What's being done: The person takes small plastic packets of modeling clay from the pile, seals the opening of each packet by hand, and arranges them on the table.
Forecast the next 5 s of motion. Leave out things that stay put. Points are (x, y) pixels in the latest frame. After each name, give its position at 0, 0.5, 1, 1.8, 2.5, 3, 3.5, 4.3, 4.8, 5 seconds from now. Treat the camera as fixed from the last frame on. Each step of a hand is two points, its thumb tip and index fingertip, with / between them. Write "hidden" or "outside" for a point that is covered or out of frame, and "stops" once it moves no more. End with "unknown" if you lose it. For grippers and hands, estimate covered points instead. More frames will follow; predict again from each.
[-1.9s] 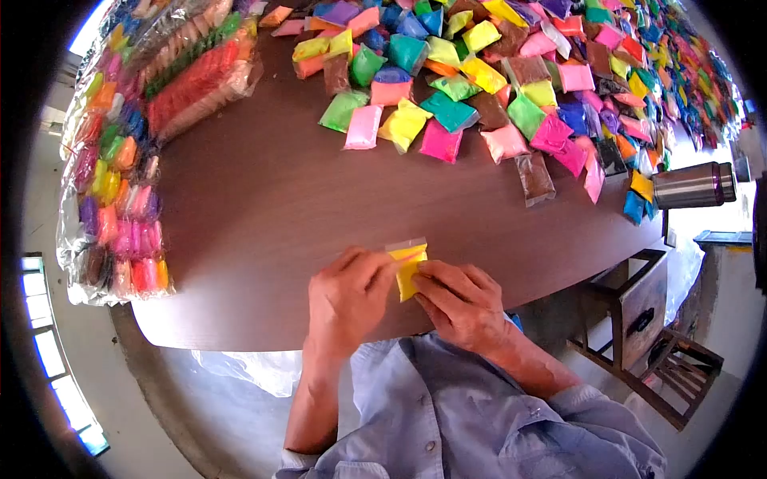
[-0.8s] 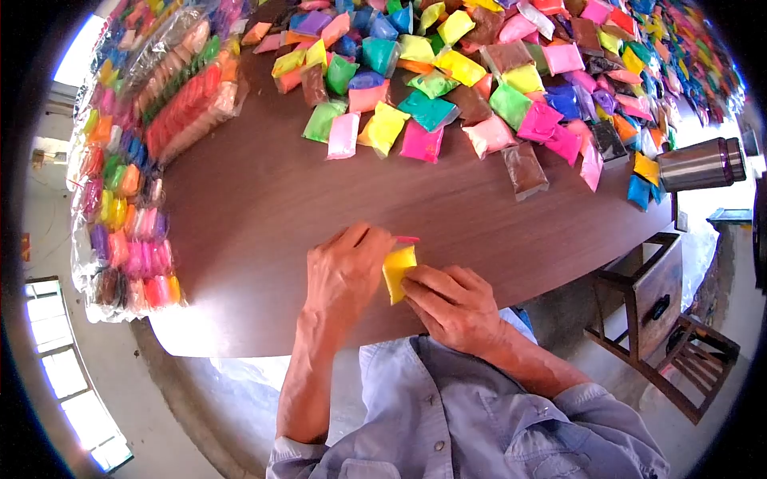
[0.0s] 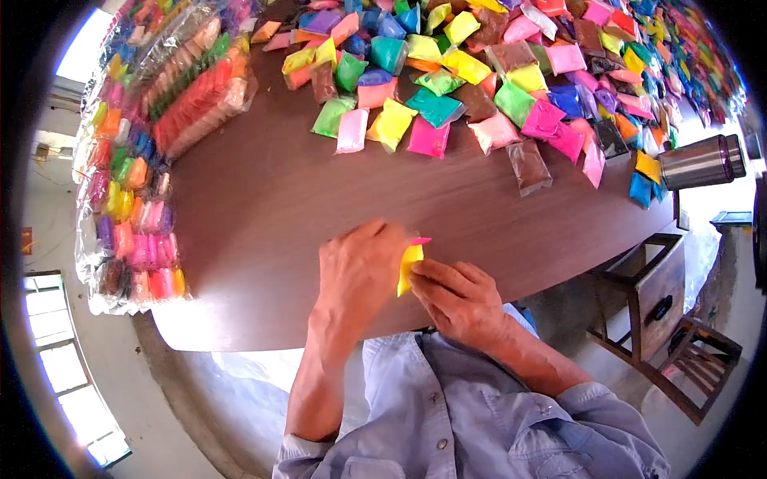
yellow clay packet: (410, 266) (403, 264) (403, 263) (404, 262) (405, 262) (407, 262) (305, 205) (281, 196) stops
pink plastic sculpting tool: (413, 242) (396, 264) (375, 242) (394, 278) (295, 259) (277, 250) (223, 214) stops
left hand: (398, 245)/(393, 243) (383, 269)/(380, 269) (368, 247)/(362, 249) (385, 286)/(379, 284) (295, 265)/(293, 270) (276, 260)/(277, 267) (225, 221)/(229, 227) stops
right hand: (426, 296)/(417, 278) (426, 296)/(415, 278) (421, 293)/(416, 283) (419, 291)/(414, 277) (401, 307)/(397, 262) (411, 293)/(399, 259) (309, 222)/(288, 200) (275, 231)/(261, 190) (470, 84)/(465, 48) (470, 79)/(467, 46)

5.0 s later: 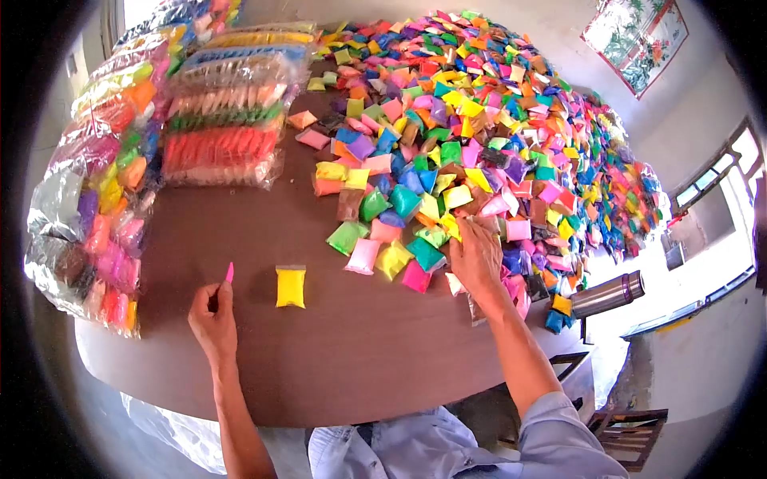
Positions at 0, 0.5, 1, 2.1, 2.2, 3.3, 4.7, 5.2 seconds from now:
pink plastic sculpting tool: (229, 279) (227, 278) (227, 279) (229, 280) (231, 280) (230, 296) stops
yellow clay packet: (452, 225) (445, 298) (432, 337) (416, 341) (400, 330) (365, 309) (352, 303) (354, 302)
left hand: (223, 285)/(221, 291) (225, 286)/(225, 295) (225, 282)/(223, 289) (229, 287)/(226, 291) (228, 285)/(225, 289) (336, 329)/(323, 321) (359, 316)/(352, 324) (355, 313)/(355, 316)
right hand: (458, 241)/(464, 217) (458, 307)/(453, 292) (436, 335)/(426, 325) (425, 328)/(413, 332) (408, 317)/(397, 328) (375, 292)/(364, 302) (371, 295)/(364, 306) (369, 294)/(361, 296)

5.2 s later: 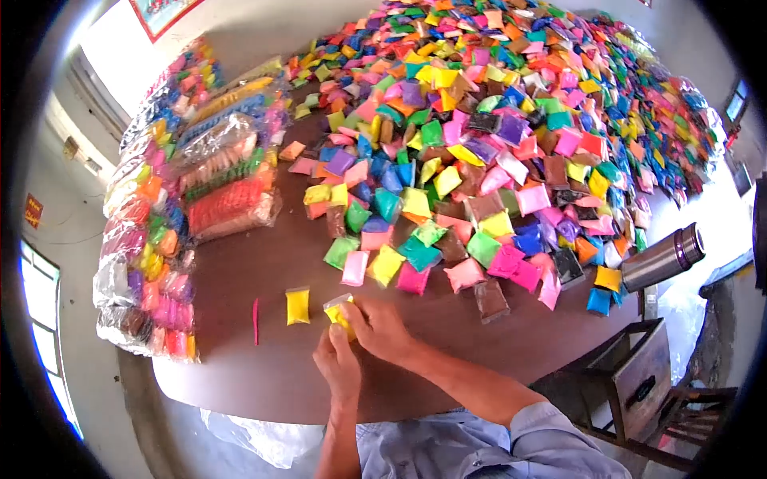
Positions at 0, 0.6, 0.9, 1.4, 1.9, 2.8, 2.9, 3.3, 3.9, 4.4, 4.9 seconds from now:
yellow clay packet: (342, 315) (342, 319) (341, 325) (342, 333) (342, 330) (391, 265) (406, 264) (417, 261) (417, 256) (407, 252) (397, 254)
left hand: (335, 326)/(345, 327) (328, 326)/(342, 326) (326, 326)/(339, 323) (325, 323)/(338, 326) (325, 322)/(336, 328) (382, 279)/(377, 276) (381, 279)/(379, 277) (397, 286)/(394, 278) (400, 284)/(403, 274) (404, 282)/(402, 262) (357, 259)/(363, 267)
right hand: (345, 308)/(344, 309) (345, 309)/(346, 312) (340, 316)/(344, 321) (340, 320)/(343, 320) (343, 316)/(345, 315) (417, 259)/(413, 258) (441, 254)/(442, 246) (445, 258)/(451, 243) (444, 254)/(451, 241) (427, 253)/(430, 242) (391, 258)/(397, 249)

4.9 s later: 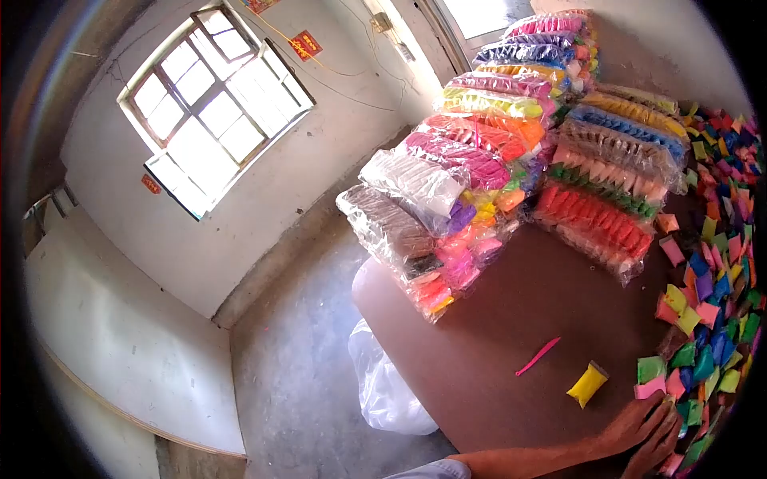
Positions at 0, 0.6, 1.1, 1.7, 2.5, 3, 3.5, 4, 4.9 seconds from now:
yellow clay packet: (669, 409) (669, 410) (658, 416) (656, 420) (661, 419) (667, 418) (671, 417) (669, 417) (660, 420)
left hand: (668, 407)/(660, 412) (658, 424)/(668, 413) (660, 407)/(660, 410) (660, 402)/(658, 404) (665, 414)/(650, 419) (665, 417)/(649, 422) (664, 420)/(654, 422) (666, 414)/(659, 419) (668, 407)/(664, 412)
right hand: (670, 414)/(673, 406) (669, 415)/(669, 410) (669, 417)/(668, 416) (667, 417)/(668, 415) (676, 416)/(669, 416) (680, 416)/(672, 413) (685, 419)/(676, 414) (680, 417)/(678, 412) (672, 417)/(671, 414)

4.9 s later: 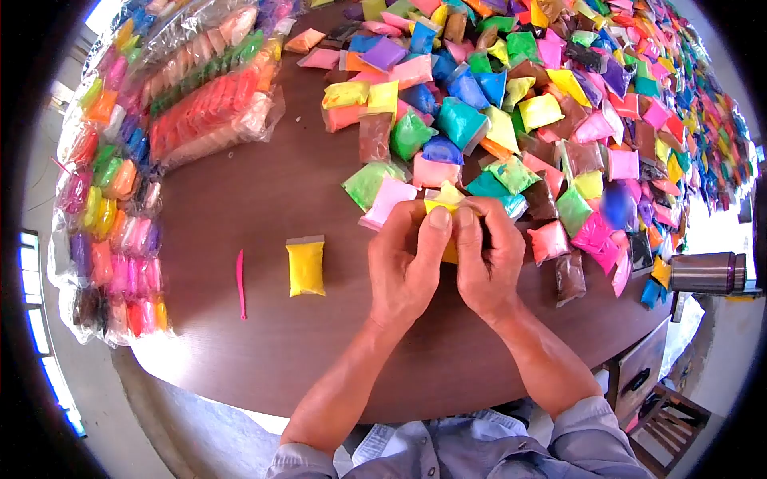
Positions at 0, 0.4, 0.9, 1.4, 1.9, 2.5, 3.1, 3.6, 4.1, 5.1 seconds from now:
yellow clay packet: (446, 230) (444, 231) (444, 236) (446, 234) (448, 225) (456, 216) (447, 221) (447, 226) (446, 232) (443, 238)
left hand: (435, 207)/(442, 216) (433, 215)/(432, 220) (426, 212)/(431, 214) (439, 218)/(433, 231) (452, 220)/(438, 242) (451, 225)/(447, 238) (446, 220)/(443, 229) (444, 216)/(443, 227) (442, 217)/(438, 230) (430, 212)/(434, 224)
right hand: (462, 213)/(460, 209) (457, 215)/(457, 210) (461, 215)/(460, 214) (467, 214)/(463, 214) (474, 208)/(469, 209) (482, 201)/(475, 200) (469, 206)/(467, 201) (468, 208)/(467, 204) (463, 212)/(462, 212) (459, 216)/(460, 217)

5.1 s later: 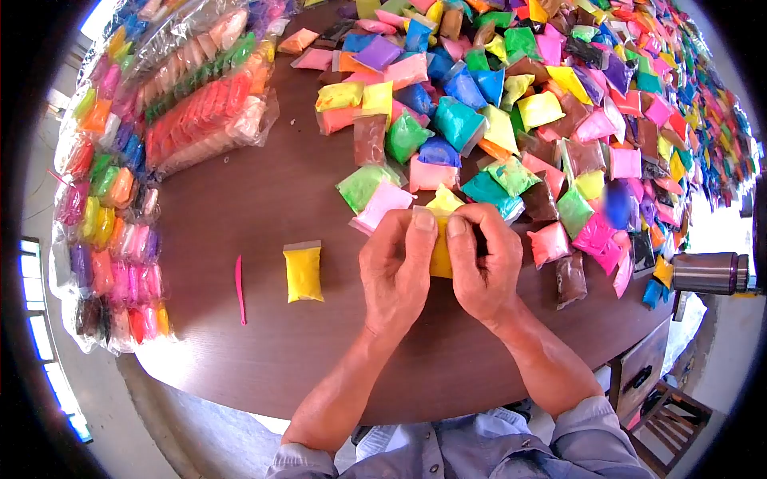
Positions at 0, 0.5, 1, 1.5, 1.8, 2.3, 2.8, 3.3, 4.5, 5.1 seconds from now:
yellow clay packet: (440, 244) (441, 240) (444, 230) (450, 223) (451, 225) (450, 226) (448, 226) (448, 232) (437, 247) (436, 224)
left hand: (426, 218)/(431, 229) (437, 226)/(425, 244) (446, 227)/(433, 242) (460, 233)/(447, 245) (458, 233)/(446, 241) (450, 231)/(441, 244) (448, 225)/(442, 239) (443, 223)/(442, 236) (420, 217)/(426, 224) (425, 224)/(435, 221)
right hand: (456, 222)/(457, 222) (459, 219)/(454, 221) (468, 211)/(461, 213) (481, 207)/(468, 211) (479, 208)/(464, 212) (477, 207)/(465, 211) (473, 207)/(465, 207) (469, 211)/(465, 212) (445, 228)/(450, 226) (463, 222)/(467, 212)

